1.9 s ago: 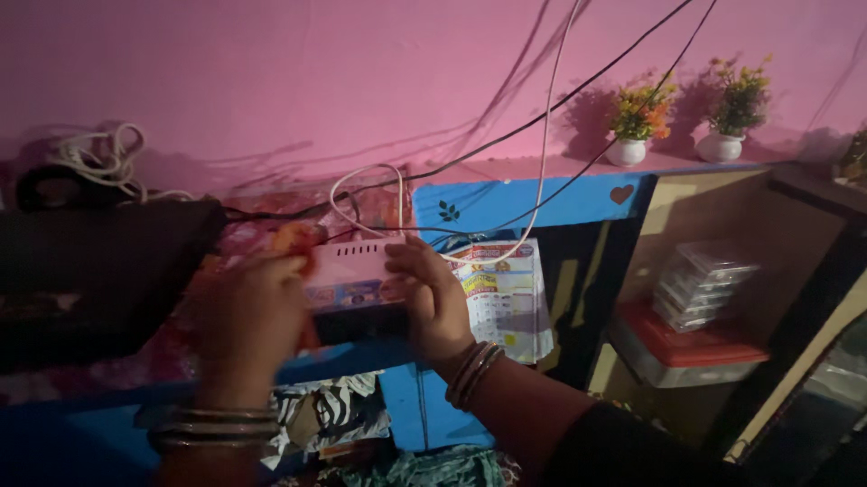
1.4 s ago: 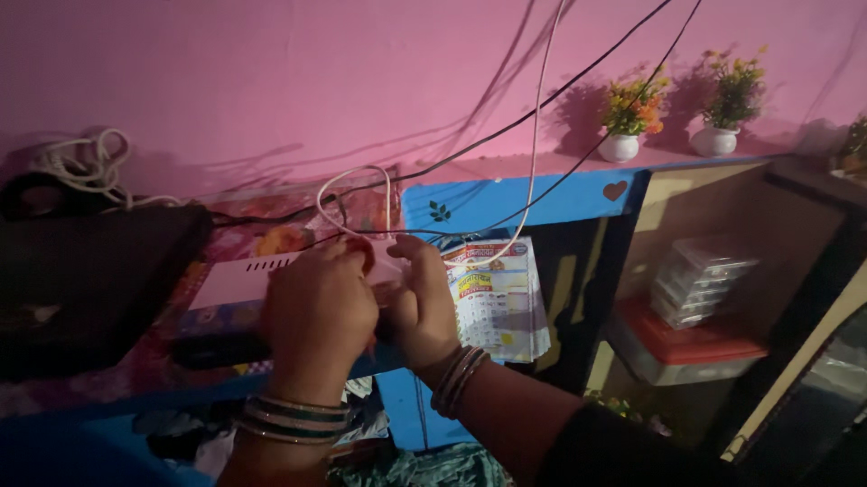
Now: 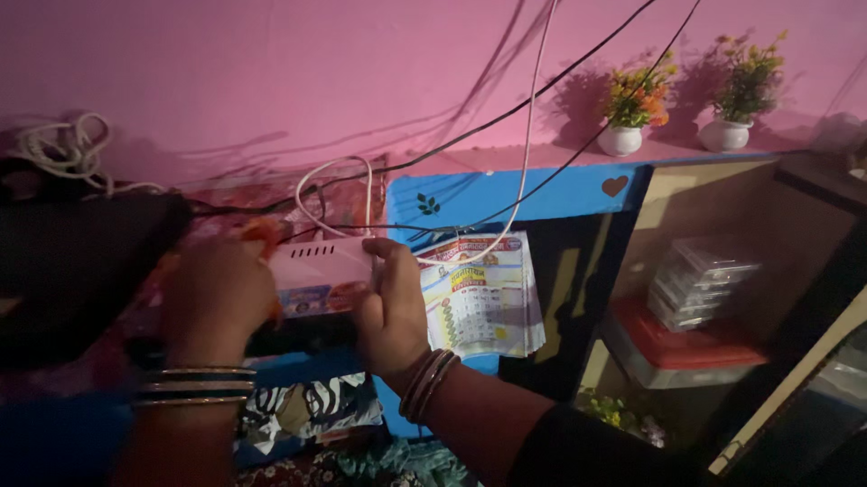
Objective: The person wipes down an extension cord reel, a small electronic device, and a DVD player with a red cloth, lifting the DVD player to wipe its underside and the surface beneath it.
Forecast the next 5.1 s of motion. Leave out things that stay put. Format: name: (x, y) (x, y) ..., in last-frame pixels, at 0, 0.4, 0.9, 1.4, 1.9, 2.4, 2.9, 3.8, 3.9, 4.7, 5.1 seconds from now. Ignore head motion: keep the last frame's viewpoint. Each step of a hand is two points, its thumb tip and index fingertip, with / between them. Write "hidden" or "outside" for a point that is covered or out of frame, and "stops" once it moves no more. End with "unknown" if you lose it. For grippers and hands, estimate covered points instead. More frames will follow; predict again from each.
red cloth: (261, 248) (351, 243) (345, 294) (366, 266) (289, 286) (248, 254) (231, 273) (215, 339) (252, 348) (37, 311) (54, 230)
left hand: (257, 265)/(261, 260) (353, 256)/(356, 245) (355, 280)/(376, 274) (383, 235)/(391, 225) (300, 276)/(324, 253) (272, 244)/(249, 248) (236, 248)/(225, 246) (221, 332)/(132, 321) (268, 343)/(172, 328) (27, 322)/outside (72, 190)/(51, 152)
right hand: (368, 289)/(372, 245) (361, 290)/(379, 246) (345, 310)/(405, 222) (356, 303)/(421, 235) (348, 293)/(401, 212) (275, 312)/(283, 239) (270, 325)/(287, 228) (255, 295)/(257, 243) (265, 300)/(247, 259) (233, 315)/(221, 280) (222, 296)/(274, 245)

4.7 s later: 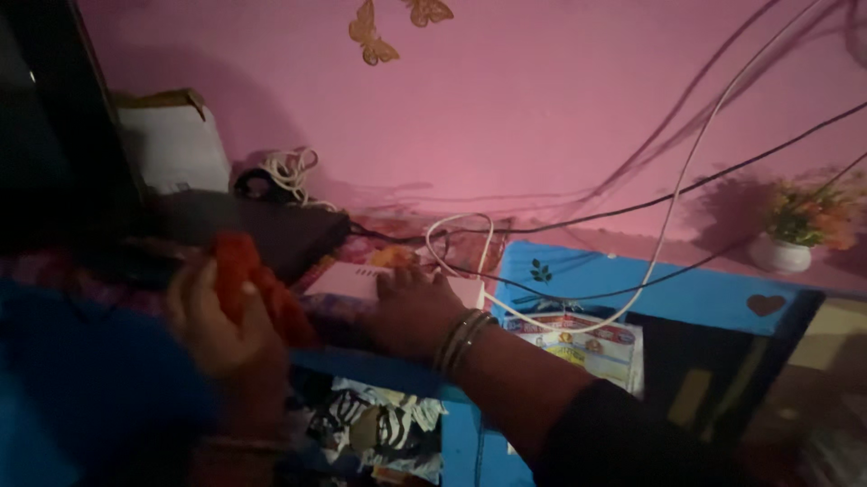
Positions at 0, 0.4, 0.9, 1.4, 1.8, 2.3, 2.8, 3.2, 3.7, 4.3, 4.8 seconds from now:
red cloth: (255, 284) (273, 240) (271, 245) (272, 246) (271, 249) (226, 249) (297, 241) (290, 239) (329, 233) (343, 229) (311, 232)
left hand: (249, 289)/(217, 264) (291, 216)/(287, 191) (273, 239)/(277, 231) (278, 249)/(280, 243) (278, 241)/(283, 229) (229, 209)/(228, 227) (322, 239)/(315, 236) (302, 231)/(311, 218) (345, 231)/(343, 207) (355, 219)/(356, 216) (330, 210)/(321, 200)
right hand: (356, 323)/(357, 296) (353, 306)/(398, 279) (287, 305)/(305, 285) (281, 314)/(308, 290) (264, 299)/(305, 273) (271, 248)/(321, 227) (325, 242)/(359, 217) (345, 255)/(359, 233) (346, 245)/(365, 225) (360, 239)/(389, 217) (362, 238)/(395, 214)

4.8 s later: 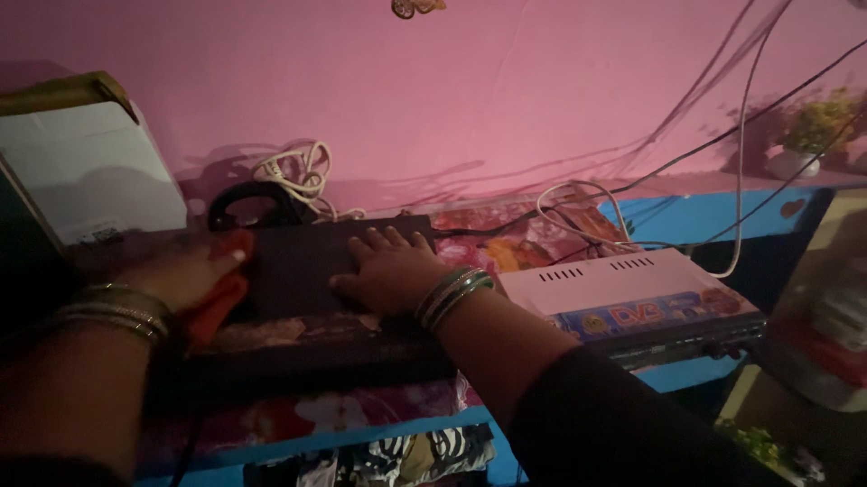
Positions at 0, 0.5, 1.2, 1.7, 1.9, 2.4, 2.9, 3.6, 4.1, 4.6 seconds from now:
red cloth: (219, 291) (293, 284) (296, 276) (319, 270) (276, 310) (157, 378) (100, 394) (216, 264) (167, 306) (140, 358)
left hand: (241, 255)/(215, 243) (297, 267)/(309, 255) (315, 252)/(300, 246) (330, 263)/(306, 244) (292, 291)/(282, 265) (186, 335)/(189, 292) (117, 338)/(130, 325) (212, 243)/(193, 243) (168, 275)/(159, 286) (129, 323)/(129, 298)
right hand: (333, 286)/(354, 239) (331, 290)/(360, 239) (329, 290)/(360, 238) (333, 297)/(361, 248) (338, 302)/(354, 252) (234, 351)/(264, 299) (216, 425)/(189, 324) (220, 413)/(195, 327) (193, 429)/(193, 321) (186, 432)/(183, 326)

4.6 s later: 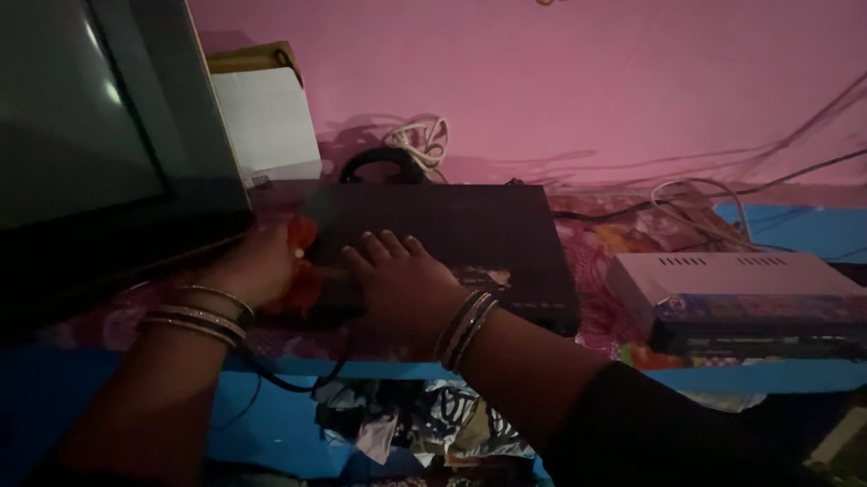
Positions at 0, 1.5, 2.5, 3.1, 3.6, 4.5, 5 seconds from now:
red cloth: (298, 271) (322, 260) (350, 204) (333, 197) (412, 173) (432, 187) (435, 181)
left hand: (297, 240)/(296, 221) (357, 226)/(308, 216) (366, 179)/(349, 176) (341, 164)/(328, 170) (426, 136)/(431, 139) (452, 187)/(432, 195) (440, 191)/(428, 171)
right hand: (345, 327)/(350, 246) (345, 317)/(357, 241) (386, 233)/(410, 214) (424, 212)/(451, 185) (434, 211)/(457, 187) (443, 211)/(469, 196) (450, 217)/(453, 219)

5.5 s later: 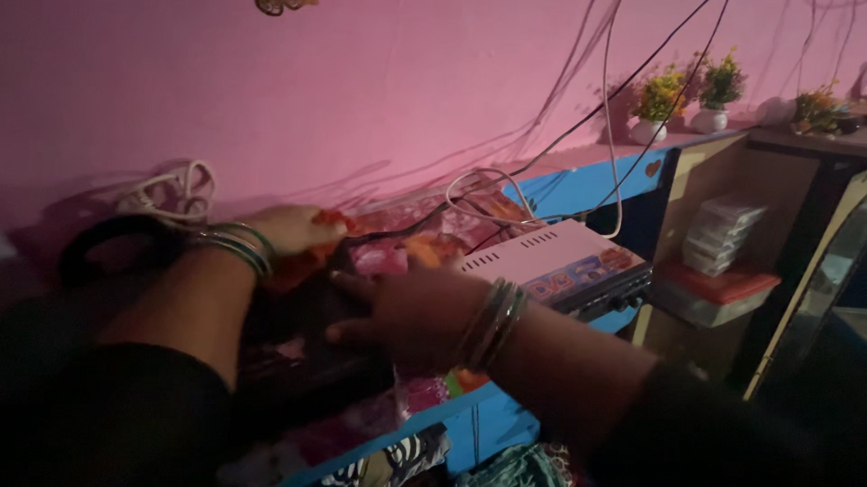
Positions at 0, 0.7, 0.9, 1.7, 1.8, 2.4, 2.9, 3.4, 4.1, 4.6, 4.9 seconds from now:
red cloth: (312, 246) (324, 221) (351, 240) (367, 253) (365, 256) (351, 274) (352, 288) (326, 359) (307, 343) (293, 387) (203, 402)
left hand: (334, 221)/(318, 216) (339, 213)/(335, 199) (363, 246)/(356, 245) (376, 293)/(372, 275) (387, 316)/(385, 298) (359, 261)/(370, 265) (354, 278)/(344, 284) (390, 345)/(385, 338) (319, 464)/(361, 414) (409, 434)/(420, 390) (221, 486)/(248, 435)
right hand: (360, 356)/(328, 317) (332, 357)/(332, 289) (323, 349)/(361, 269) (356, 368)/(388, 242) (358, 369)/(397, 232) (358, 382)/(388, 235) (359, 395)/(390, 242) (378, 388)/(402, 233) (330, 346)/(317, 333) (283, 332)/(281, 310) (289, 353)/(299, 338)

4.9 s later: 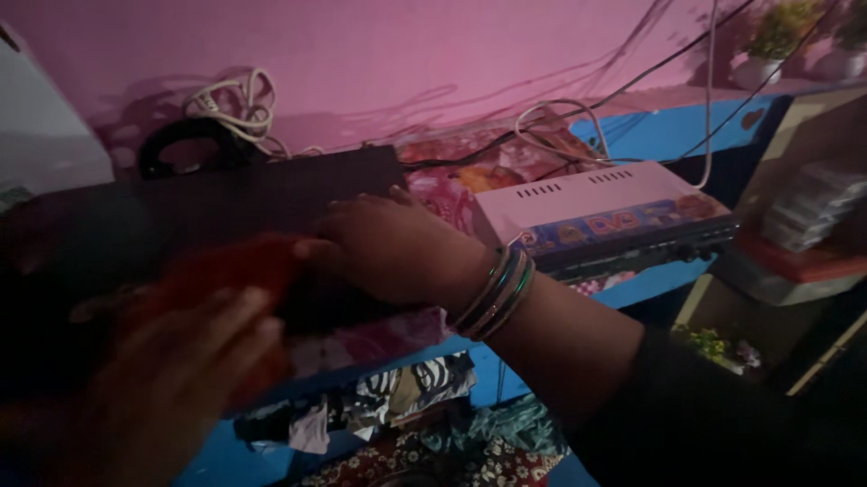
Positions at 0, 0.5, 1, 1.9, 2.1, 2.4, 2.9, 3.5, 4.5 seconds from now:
red cloth: (224, 291) (290, 284) (73, 324) (144, 257) (128, 238) (110, 213) (108, 185) (168, 226) (103, 286)
left hand: (239, 366)/(264, 325) (382, 346)/(395, 301) (119, 395)/(105, 322) (192, 241)/(194, 200) (175, 202)/(173, 174) (143, 182)/(132, 176) (134, 172)/(109, 185) (214, 242)/(214, 212) (168, 254)/(158, 221)
right hand: (304, 253)/(316, 244) (311, 232)/(319, 230) (298, 253)/(326, 223) (275, 275)/(284, 206) (270, 272)/(283, 205) (267, 271)/(281, 203) (269, 259)/(282, 200) (280, 267)/(263, 239) (206, 228)/(222, 174)

